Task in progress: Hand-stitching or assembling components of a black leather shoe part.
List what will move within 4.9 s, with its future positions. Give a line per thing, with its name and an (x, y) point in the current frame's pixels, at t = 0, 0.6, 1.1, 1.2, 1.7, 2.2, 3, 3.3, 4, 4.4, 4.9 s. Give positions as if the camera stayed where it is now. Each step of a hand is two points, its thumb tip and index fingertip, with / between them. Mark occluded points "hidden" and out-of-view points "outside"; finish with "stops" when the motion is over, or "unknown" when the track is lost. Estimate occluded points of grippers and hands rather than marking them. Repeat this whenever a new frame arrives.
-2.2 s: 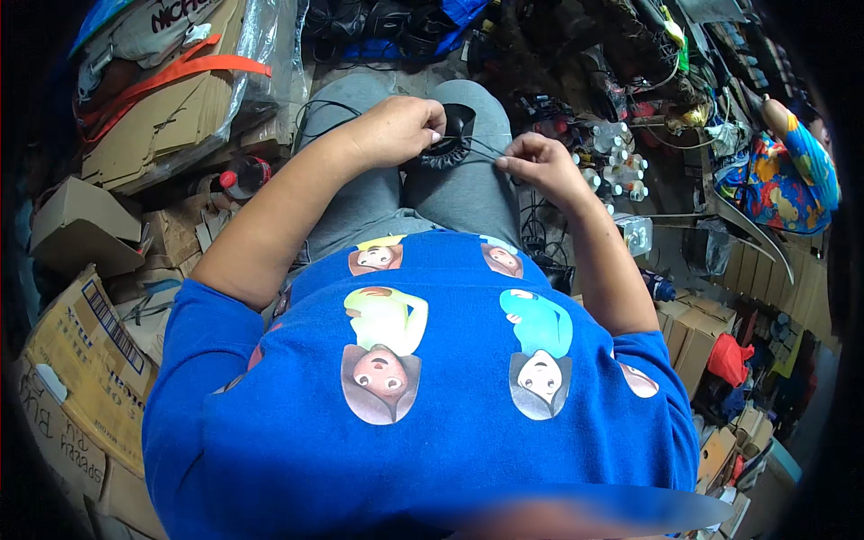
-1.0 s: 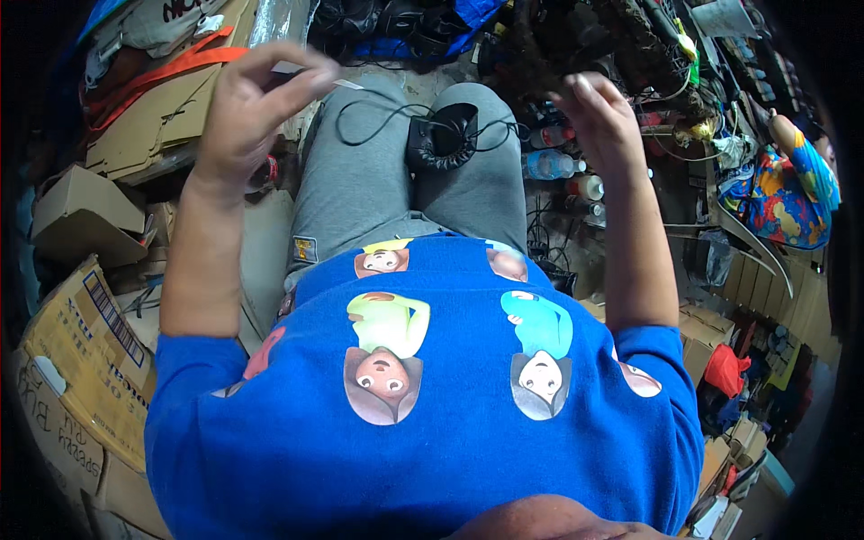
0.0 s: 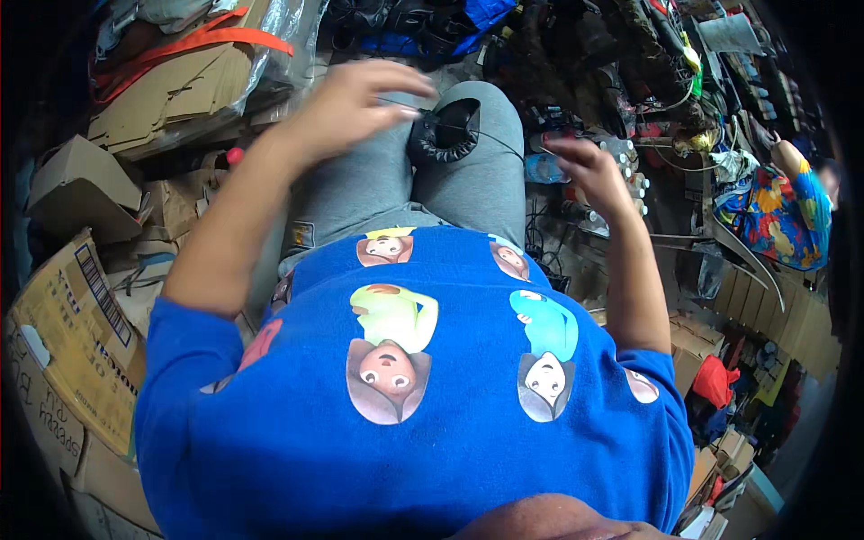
black leather shoe upper: (444, 132) (457, 135) (457, 140) (457, 141) (455, 137) (448, 131) (448, 131) (461, 128) (475, 148) (460, 143) (465, 148)
long black thread: (493, 140) (491, 135) (491, 148) (491, 149) (487, 140) (440, 129) (449, 116) (502, 148) (502, 148) (499, 163) (505, 167)
left hand: (407, 114)/(429, 91) (481, 133)/(483, 129) (469, 139)/(486, 135) (468, 140)/(487, 136) (461, 127)/(473, 120) (382, 127)/(388, 111) (313, 68)/(325, 42) (433, 158)/(444, 137) (452, 184)/(456, 159) (468, 125)/(475, 116) (493, 152)/(486, 142)
right hand: (560, 163)/(551, 145) (506, 144)/(495, 132) (505, 158)/(494, 146) (510, 155)/(494, 147) (502, 134)/(500, 130) (498, 152)/(504, 138) (569, 165)/(572, 142) (469, 121)/(479, 93) (502, 142)/(511, 159) (499, 128)/(503, 141) (506, 190)/(518, 208)

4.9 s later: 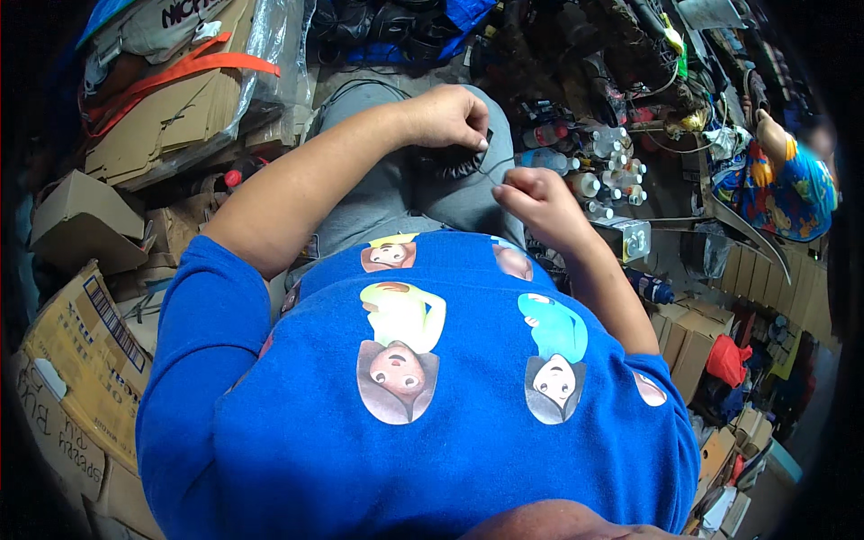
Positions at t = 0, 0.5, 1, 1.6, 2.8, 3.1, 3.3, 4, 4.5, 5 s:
metal sewing needle: hidden hidden hidden hidden (447, 152) (455, 148) (453, 146) (464, 144) (462, 150) (467, 152)
left hand: (481, 153)/(474, 144) (465, 144)/(480, 141) (464, 144)/(482, 141) (471, 147)/(486, 143) (423, 149)/(434, 145) (430, 147)/(444, 142) (425, 148)/(438, 142) (440, 151)/(452, 140) stops
right hand: (497, 189)/(512, 206) (506, 176)/(494, 161) (499, 177)/(493, 164) (502, 162)/(492, 156) (502, 184)/(481, 162) (502, 172)/(481, 155) (504, 181)/(481, 164) (506, 184)/(488, 162) (511, 172)/(486, 157) (502, 173)/(484, 156)

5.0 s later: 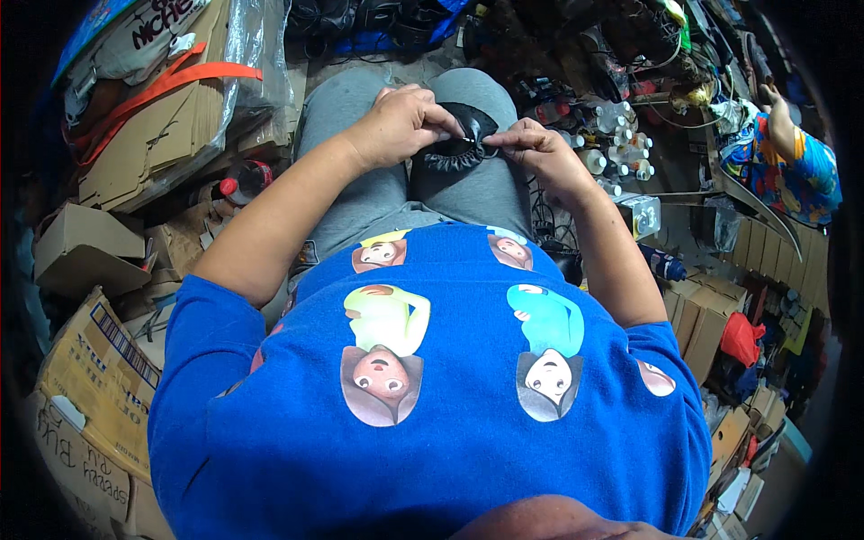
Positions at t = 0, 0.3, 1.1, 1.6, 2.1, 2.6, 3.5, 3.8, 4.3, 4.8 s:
long black thread: (485, 154) (480, 150) (473, 149) (486, 145) (499, 145) (452, 141) (442, 137) (438, 139) (495, 149) (486, 145)
metal sewing needle: (467, 139) (470, 138) (473, 144) (504, 144) hidden hidden hidden hidden hidden hidden
left hand: (439, 136)/(452, 134) (452, 131)/(462, 130) (461, 145)/(462, 135) (441, 143)/(441, 136) (450, 138)/(454, 134) (368, 130)/(380, 128) (198, 143)/(192, 136) (72, 168)/(71, 166) (478, 140)/(477, 125) (436, 152)/(436, 138)
right hand: (506, 158)/(486, 142) (502, 155)/(480, 140) (479, 150)/(482, 144) (507, 166)/(510, 157) (536, 122)/(541, 117) (514, 152)/(509, 149) (581, 174)/(577, 172) (687, 221)/(688, 219) (497, 163)/(489, 143) (501, 149)/(506, 154)

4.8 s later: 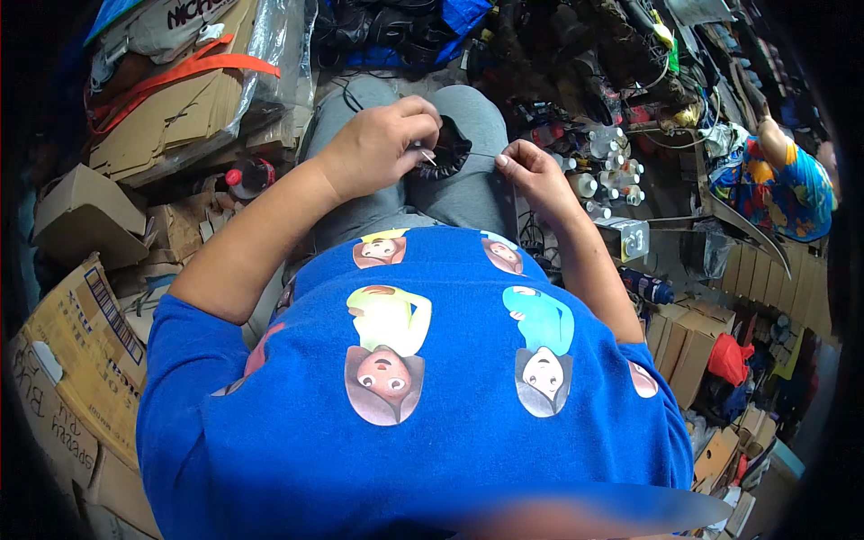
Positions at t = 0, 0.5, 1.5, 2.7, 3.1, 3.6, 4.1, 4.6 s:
long black thread: (479, 155) (483, 163) (477, 147) (466, 159) (457, 157) (458, 155) (456, 153) (450, 154)
left hand: (433, 157)/(433, 144) (455, 174)/(458, 165) (459, 149)/(465, 136) (448, 157)/(470, 155) (449, 148)/(463, 142) (450, 148)/(458, 143) (418, 135)/(421, 127) (375, 152)/(385, 137)
right hand: (493, 161)/(498, 167) (487, 165)/(493, 172) (500, 149)/(495, 141) (494, 173)/(474, 164) (481, 158)/(472, 149) (471, 156)/(472, 146) (483, 156)/(487, 145) (553, 123)/(547, 148)

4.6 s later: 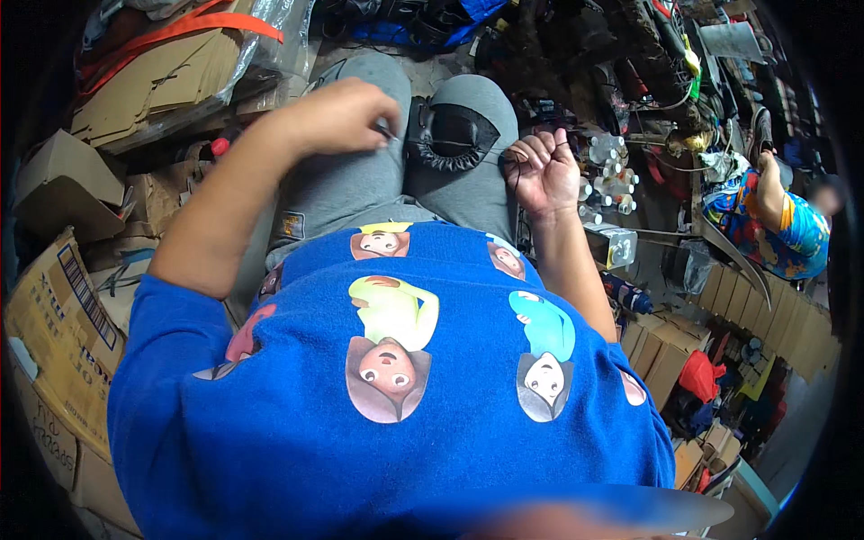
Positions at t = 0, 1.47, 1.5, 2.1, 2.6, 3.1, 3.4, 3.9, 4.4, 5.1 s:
long black thread: (456, 144) (485, 157) (489, 158) (495, 157) (485, 158) (481, 158) (490, 154) (478, 150) stops
metal sewing needle: hidden hidden hidden hidden hidden hidden hidden hidden (445, 131) (460, 142)
left hand: (377, 134)/(389, 119) (407, 85)/(419, 65) (424, 95)/(434, 77) (476, 138)/(472, 129) (467, 135)/(482, 134) (469, 135)/(482, 135) (468, 139)/(482, 136) (462, 127)/(482, 127) (418, 137)/(430, 130) (431, 135)/(451, 134)
right hand: (565, 126)/(557, 152) (537, 144)/(534, 143) (520, 145)/(524, 149) (523, 177)/(535, 196) (508, 167)/(498, 154) (500, 161)/(492, 149) (504, 156)/(492, 146) (486, 157)/(483, 144) (494, 178)/(482, 153) (499, 165)/(482, 148)

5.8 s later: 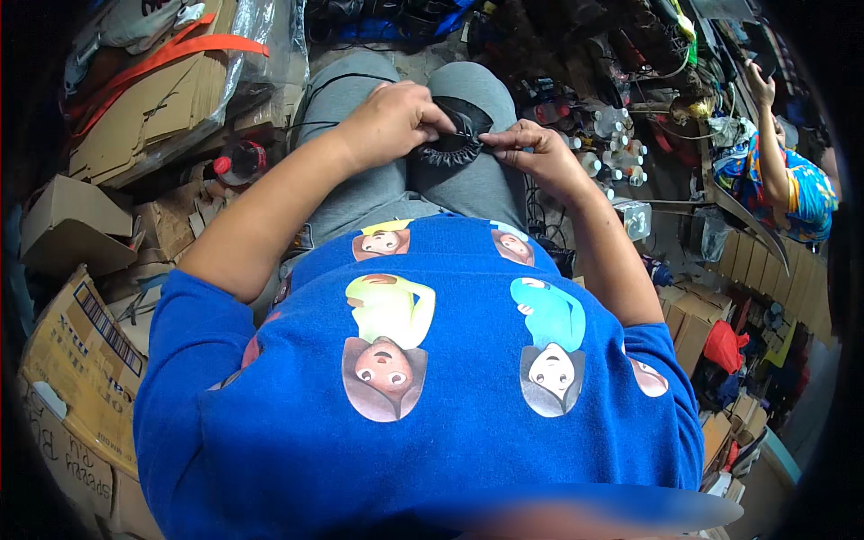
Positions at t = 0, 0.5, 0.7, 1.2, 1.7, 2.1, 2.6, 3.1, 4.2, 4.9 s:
black leather shoe upper: (452, 134) (454, 133) (453, 132) (453, 132) (453, 135) (457, 132) (458, 137) (459, 131) (456, 134) (431, 138)
long black thread: (481, 146) (482, 146) (483, 144) (483, 143) (479, 142) (482, 139) (475, 138) (499, 145) (476, 129) (484, 130)
left hand: (434, 133)/(450, 129) (427, 130)/(445, 127) (433, 127)/(449, 122) (435, 124)/(450, 120) (443, 128)/(452, 122) (442, 136)/(453, 122) (458, 134)/(456, 124) (449, 130)/(451, 125) (450, 135)/(450, 129) (402, 107)/(419, 131)
right hand: (497, 161)/(482, 140) (497, 159)/(484, 139) (495, 154)/(486, 136) (496, 149)/(485, 136) (493, 149)/(480, 134) (493, 153)/(484, 132) (480, 141)/(482, 133) (520, 168)/(524, 166) (492, 140)/(485, 123) (606, 116)/(572, 120)

